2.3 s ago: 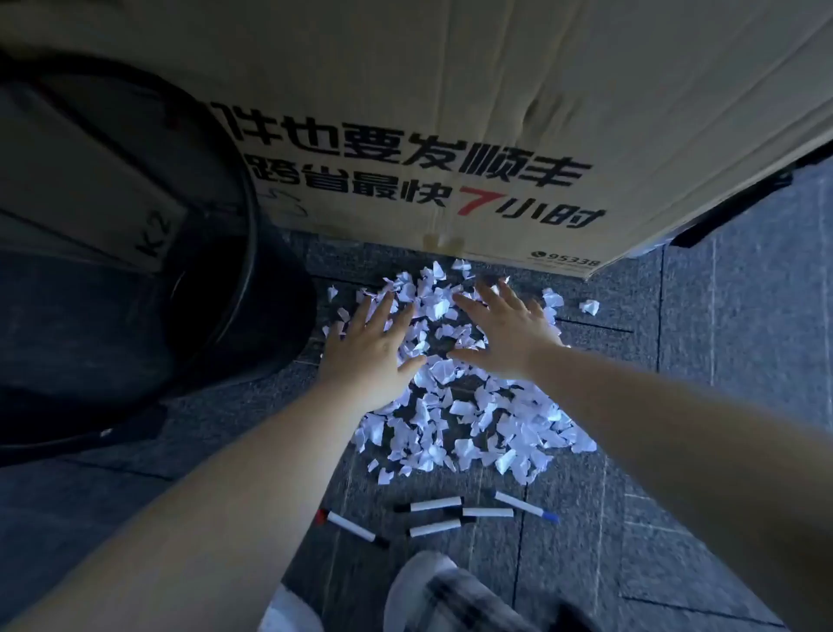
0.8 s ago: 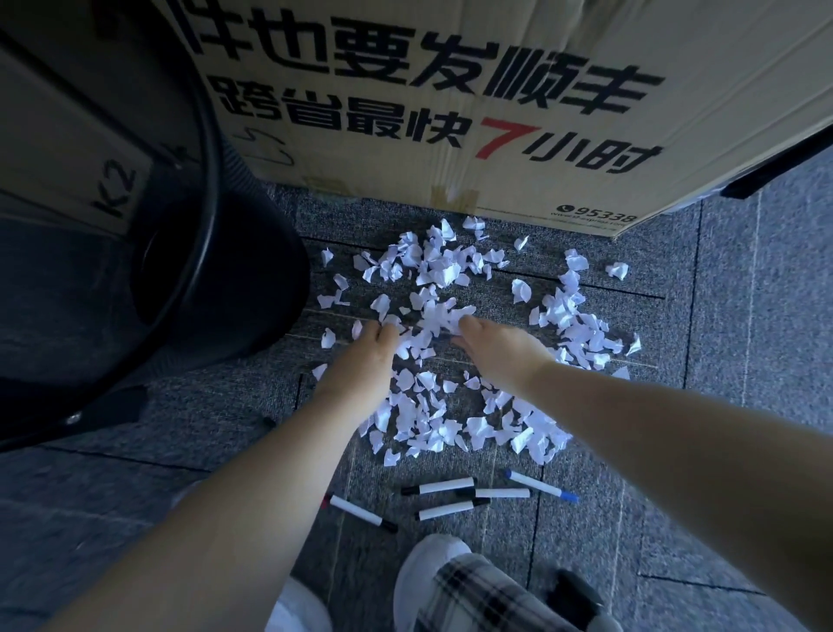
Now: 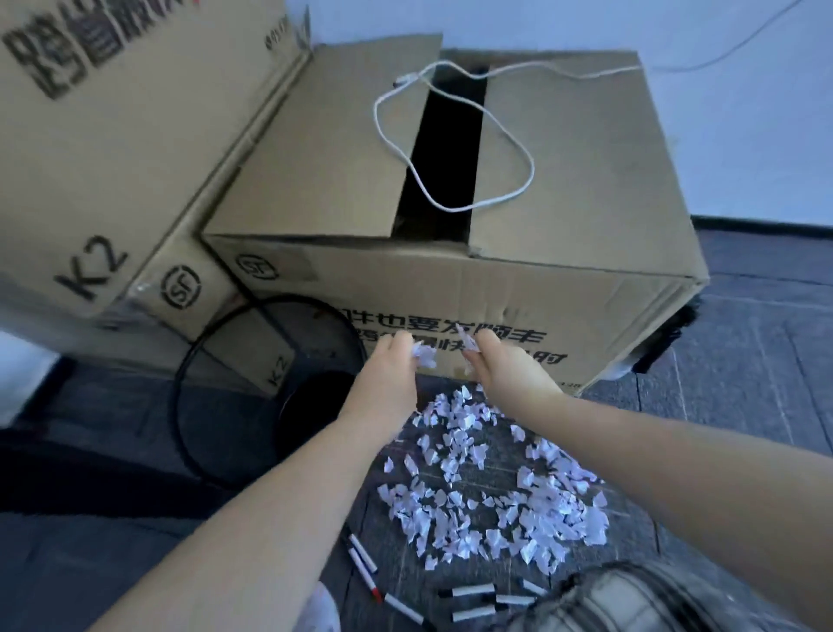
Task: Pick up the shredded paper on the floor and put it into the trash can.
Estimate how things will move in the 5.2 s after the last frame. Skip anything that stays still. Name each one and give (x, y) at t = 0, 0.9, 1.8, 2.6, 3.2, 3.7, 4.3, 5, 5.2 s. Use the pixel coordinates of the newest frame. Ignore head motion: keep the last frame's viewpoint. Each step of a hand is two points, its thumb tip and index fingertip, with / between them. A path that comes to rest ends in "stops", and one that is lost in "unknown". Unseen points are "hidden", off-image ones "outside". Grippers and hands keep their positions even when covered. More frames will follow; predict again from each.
shredded white paper: (442, 349) (286, 353) (487, 485) (487, 485) (456, 438) (458, 473) (465, 482) (464, 408) (457, 381)
left hand: (401, 354)/(405, 364) (236, 361)/(230, 363) (391, 345)/(365, 295) (452, 411)/(434, 377) (455, 439)/(442, 405) (472, 502)/(448, 442) (453, 485)/(447, 480) (449, 398)/(437, 409) (442, 376)/(429, 391)
right hand: (466, 346)/(473, 353) (260, 342)/(281, 338) (410, 374)/(402, 322) (475, 420)/(470, 380) (457, 451)/(450, 404) (463, 494)/(463, 447) (477, 474)/(473, 462) (489, 400)/(495, 403) (480, 377)/(490, 368)

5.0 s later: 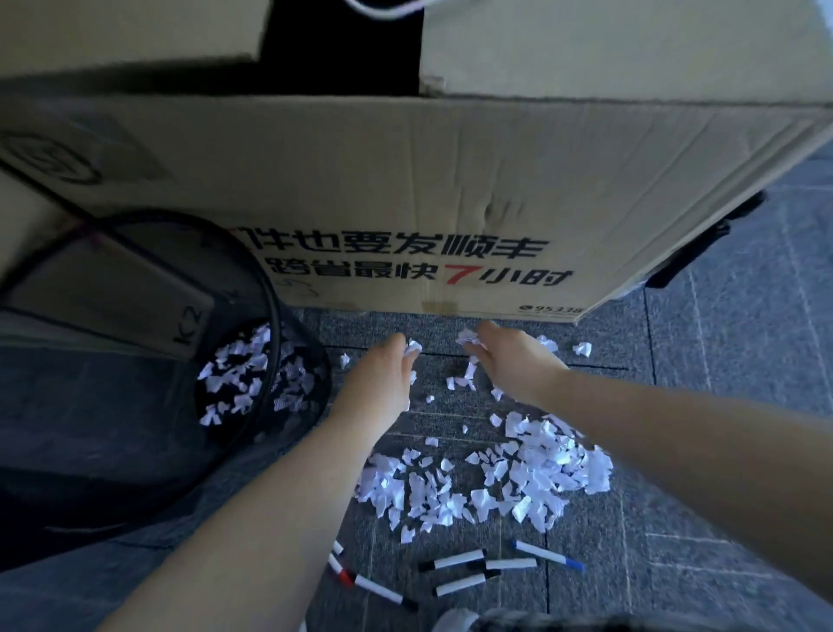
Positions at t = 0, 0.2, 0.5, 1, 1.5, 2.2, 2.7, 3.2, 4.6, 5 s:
shredded white paper: (437, 349) (426, 319) (380, 269) (218, 278) (230, 341) (502, 466) (502, 466) (502, 466) (525, 461) (493, 405)
left hand: (414, 345)/(399, 362) (399, 318)/(381, 342) (330, 256)/(300, 297) (121, 311)/(102, 345) (122, 356)/(76, 309) (250, 307)/(197, 219) (452, 348)/(425, 277) (501, 409)/(484, 355) (506, 460)/(521, 441) (453, 409)/(468, 399)
right hand: (469, 341)/(477, 344) (455, 314)/(468, 299) (400, 263)/(433, 271) (137, 268)/(175, 271) (96, 329)/(90, 260) (309, 319)/(290, 233) (473, 373)/(460, 311) (530, 399)/(525, 356) (553, 456)/(544, 442) (546, 408)/(533, 400)

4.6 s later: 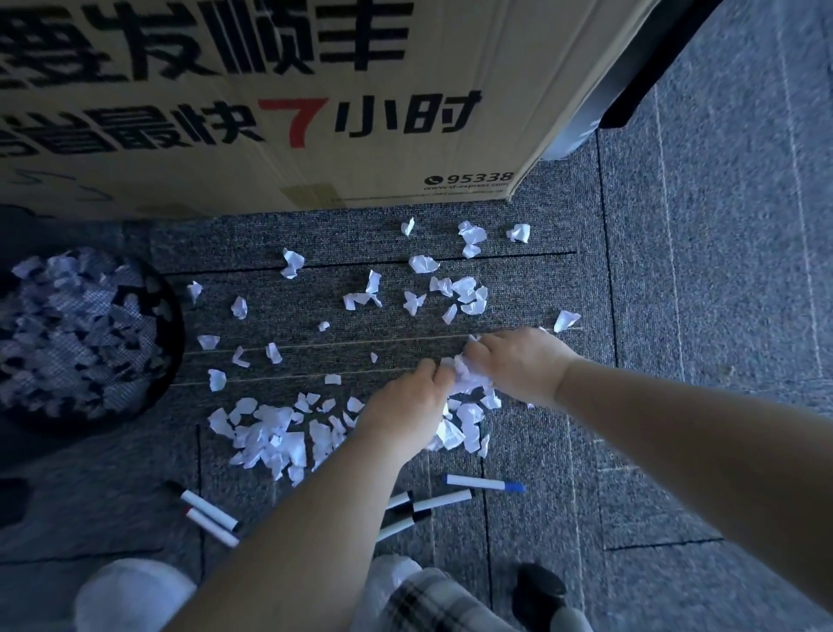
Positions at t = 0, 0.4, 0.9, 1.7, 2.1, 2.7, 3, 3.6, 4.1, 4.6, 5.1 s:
shredded white paper: (462, 378) (417, 320) (336, 245) outside (6, 289) (386, 413) (386, 413) (386, 413) (386, 413) (417, 347) (426, 345)
left hand: (428, 388)/(446, 362) (344, 339)/(365, 322) (190, 276)/(199, 267) outside outside outside unknown
right hand: (486, 373)/(475, 359) (469, 319)/(453, 311) (378, 216)/(365, 187) outside outside outside outside (339, 297)/(317, 226) (369, 289)/(364, 231) (434, 265)/(438, 223) (439, 349)/(430, 308)

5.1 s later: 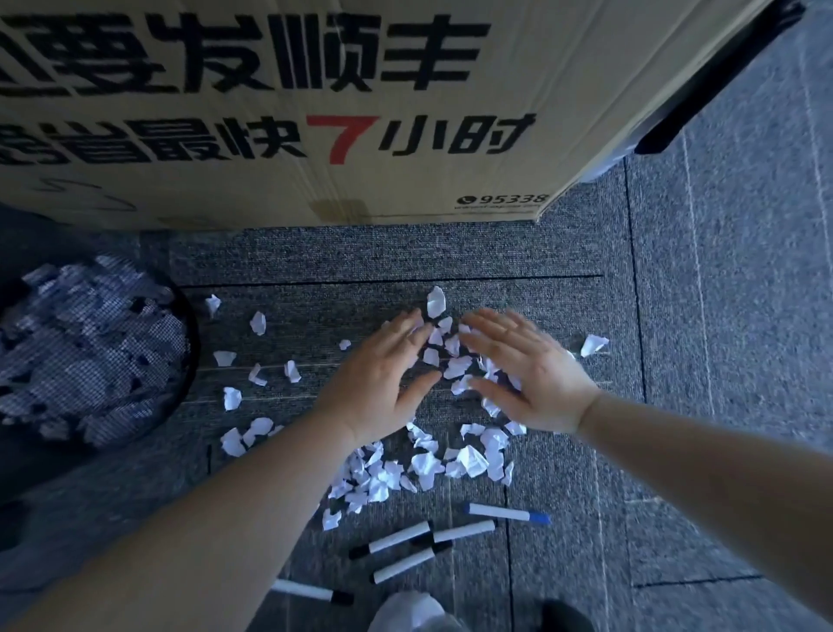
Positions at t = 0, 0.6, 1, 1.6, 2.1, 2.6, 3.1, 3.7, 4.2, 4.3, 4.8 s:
shredded white paper: (452, 367) (458, 398) (435, 429) (427, 417) (407, 402) (390, 340) (317, 217) outside outside outside (299, 466)
left hand: (441, 374)/(431, 321) (462, 394)/(457, 347) (412, 521)/(398, 409) (424, 439)/(403, 403) (358, 438)/(378, 407) (321, 352)/(320, 362) (112, 172)/(97, 223) unknown
right hand: (468, 373)/(457, 330) (460, 412)/(465, 352) (493, 477)/(494, 382) (440, 435)/(430, 380) (435, 399)/(427, 387) (436, 326)/(427, 310) (343, 186)/(347, 176) unknown

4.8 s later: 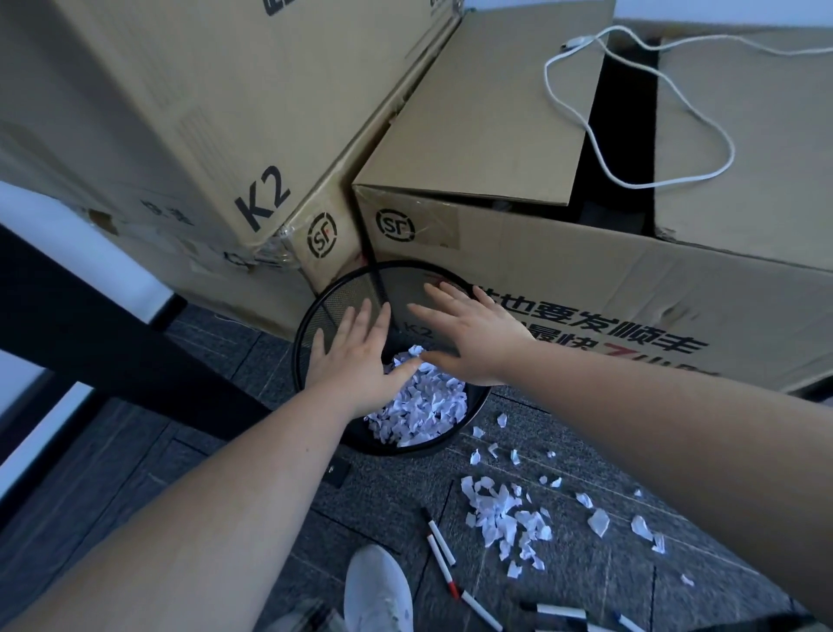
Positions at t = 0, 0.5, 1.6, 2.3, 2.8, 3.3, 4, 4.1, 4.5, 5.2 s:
shredded white paper: (510, 519) (510, 519) (510, 519) (528, 516) (526, 515) (522, 526) (535, 512) (534, 513) (527, 513) (520, 512)
left hand: (421, 353)/(385, 299) (534, 343)/(511, 277) (531, 424)/(516, 384) (541, 500)/(531, 467) (541, 510)/(522, 460) (525, 584)/(535, 500) (536, 534)/(531, 481) (532, 528)/(526, 486) (527, 529)/(510, 477) (502, 516)/(507, 496)
right hand: (419, 352)/(408, 299) (548, 377)/(531, 320) (546, 442)/(534, 405) (589, 491)/(584, 457) (597, 528)/(603, 488) (636, 588)/(642, 525) (545, 540)/(536, 475) (543, 541)/(532, 475) (542, 537)/(535, 475) (535, 526)/(538, 504)

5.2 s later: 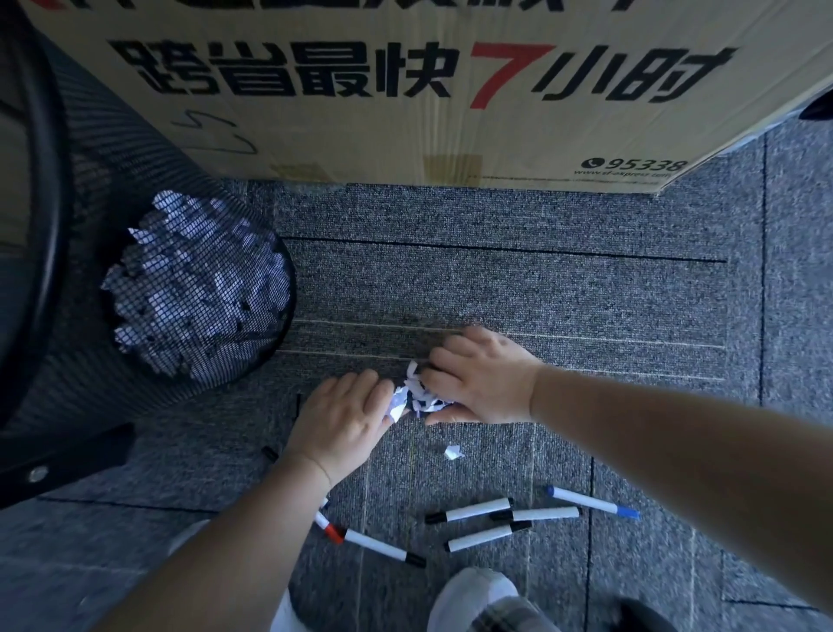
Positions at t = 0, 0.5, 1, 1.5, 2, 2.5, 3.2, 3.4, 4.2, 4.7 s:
shredded white paper: (413, 395) (405, 394) (422, 325) (402, 187) (20, 89) (78, 177) (409, 389) (409, 389) (409, 389) (420, 386)
left hand: (384, 414)/(381, 389) (331, 442)/(339, 421) (345, 344)/(343, 347) (293, 172)/(283, 158) unknown
right hand: (427, 419)/(431, 382) (458, 388)/(471, 385) (487, 299)/(484, 293) (427, 70)/(445, 101) unknown

